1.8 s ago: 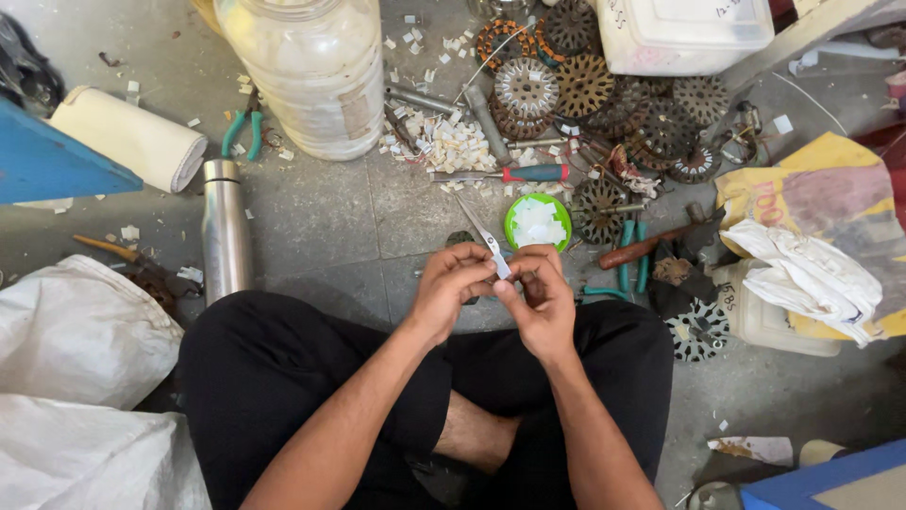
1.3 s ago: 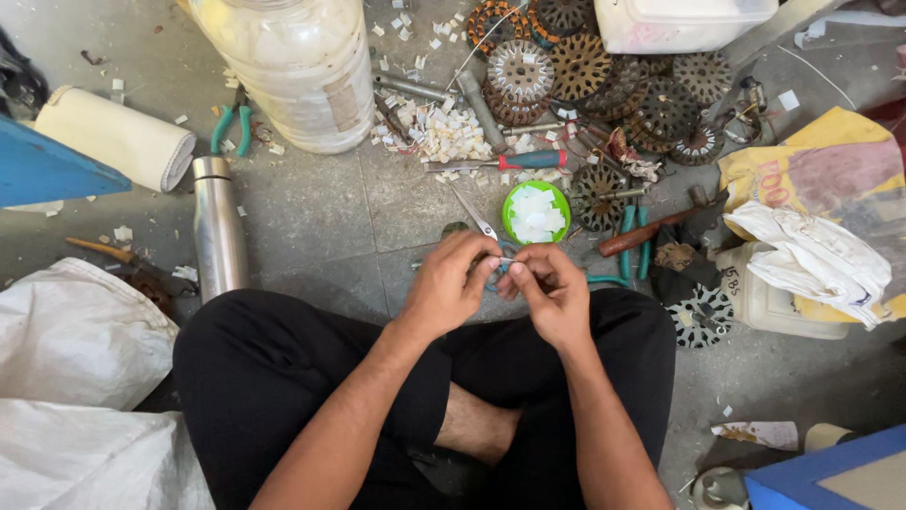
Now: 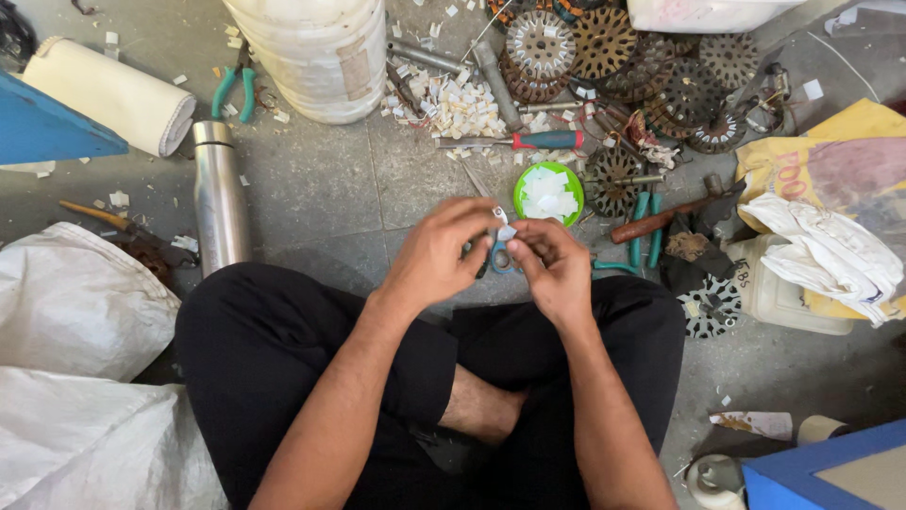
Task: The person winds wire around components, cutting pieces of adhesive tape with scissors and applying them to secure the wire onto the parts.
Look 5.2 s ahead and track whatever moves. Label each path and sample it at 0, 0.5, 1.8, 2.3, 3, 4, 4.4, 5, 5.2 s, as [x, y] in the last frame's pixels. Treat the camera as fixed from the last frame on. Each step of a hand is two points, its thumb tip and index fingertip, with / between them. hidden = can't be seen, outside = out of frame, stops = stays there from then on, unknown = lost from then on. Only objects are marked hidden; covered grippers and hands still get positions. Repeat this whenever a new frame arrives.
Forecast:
small white tape piece: [505, 234] [473, 238] [468, 243] hidden hidden hidden hidden hidden hidden
small white tape piece: hidden hidden hidden hidden hidden [476, 214] [462, 212] [442, 226] [439, 224]
dark slotted stator with shaft: [473, 249] [467, 246] [465, 247] [467, 245] [468, 251] [460, 225] stops
left hand: [487, 242]/[491, 217] [460, 232]/[456, 228] [452, 235]/[452, 223] [470, 240]/[451, 224] [475, 239]/[464, 209] [462, 212]/[468, 199] [461, 208]/[459, 200] [437, 225]/[436, 217] [432, 224]/[431, 216]
right hand: [510, 245]/[512, 228] [477, 243]/[479, 231] [475, 245]/[476, 243] [548, 206]/[552, 193] [548, 195]/[555, 187] [498, 228]/[499, 218] outside outside outside

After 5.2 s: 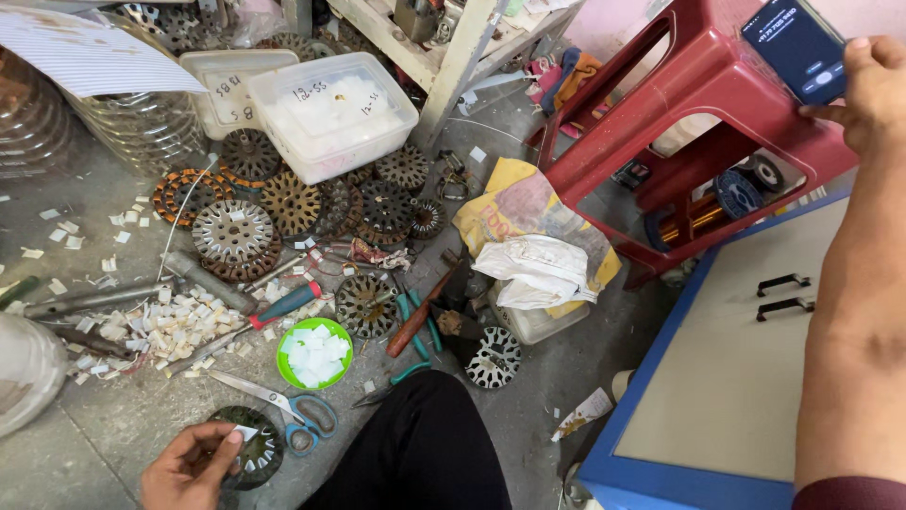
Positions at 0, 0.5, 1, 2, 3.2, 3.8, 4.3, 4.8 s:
black smartphone: [798, 50] [795, 53] [793, 58] [758, 54] hidden hidden hidden hidden
small white tape piece: [246, 433] [243, 441] [237, 441] [244, 437] [258, 424] [264, 440] [271, 447] [179, 448]
left hand: [237, 440]/[233, 430] [234, 445]/[229, 434] [226, 444]/[222, 436] [237, 440]/[234, 427] [250, 441]/[247, 431] [257, 444]/[251, 435] [267, 450]/[264, 446] [169, 449]/[163, 449]
right hand: [861, 38]/[840, 44] [806, 91]/[839, 48] [789, 109]/[831, 50] [742, 118]/[793, 73] [274, 423]/[269, 417] [275, 440]/[274, 430] [275, 452]/[278, 434] [326, 422]/[327, 394]

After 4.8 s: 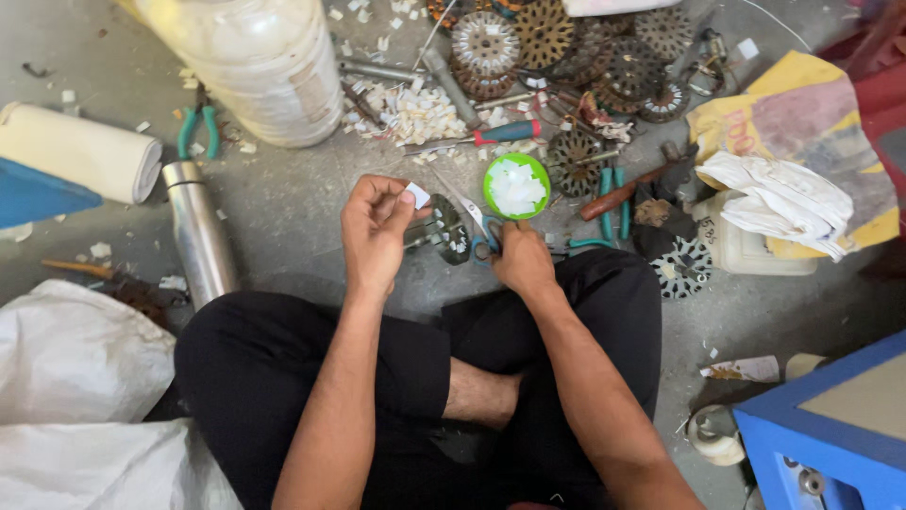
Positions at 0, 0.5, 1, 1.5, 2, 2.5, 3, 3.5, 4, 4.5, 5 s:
blue-handled scissors: [477, 217] [495, 214] [476, 323] [474, 316] [475, 312] [477, 313] [477, 311] [477, 308] [486, 303] [509, 281] [481, 303]
small white tape piece: [416, 195] [394, 180] [398, 232] [382, 234] [388, 227] [387, 228] [386, 227] [380, 226] [373, 226] [369, 210] [383, 217]
left hand: [410, 192]/[406, 191] [399, 186]/[393, 168] [399, 245]/[389, 224] [384, 240]/[373, 225] [388, 234]/[381, 217] [388, 234]/[378, 216] [386, 235]/[377, 217] [380, 234]/[373, 215] [376, 234]/[366, 216] [364, 223]/[353, 202] [382, 226]/[375, 209]
right hand: [492, 253]/[502, 230] [502, 242]/[514, 227] [503, 422]/[483, 369] [483, 405]/[488, 364] [481, 402]/[488, 361] [488, 401]/[491, 361] [482, 398]/[492, 361] [483, 396]/[495, 362] [496, 389]/[502, 356] [517, 366]/[505, 328] [503, 392]/[494, 348]

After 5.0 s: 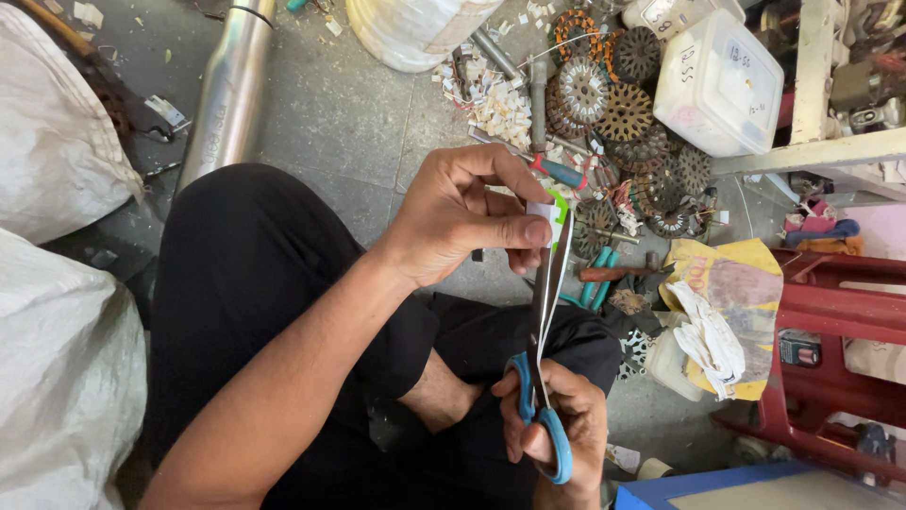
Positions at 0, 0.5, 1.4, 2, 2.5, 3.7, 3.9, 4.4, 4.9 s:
blue-handled scissors: [538, 340] [537, 340] [536, 343] [536, 343] [539, 336] [492, 251] stops
small white tape piece: [542, 220] [539, 220] [540, 222] [539, 223] [531, 217] [508, 254] [503, 255] [509, 254] [508, 265]
left hand: [537, 228]/[535, 207] [535, 228]/[533, 207] [535, 230]/[534, 209] [536, 231]/[535, 210] [530, 226]/[533, 204] [502, 251]/[501, 241] [489, 253]/[491, 247] [508, 260]/[512, 250] [513, 271]/[518, 261]
right hand: [533, 436]/[506, 384] [524, 430]/[505, 388] [527, 439]/[508, 392] [525, 439]/[509, 395] [519, 414]/[514, 381] [519, 256]/[523, 252] [518, 263]/[525, 260] [511, 266]/[514, 258] [506, 272]/[510, 266]

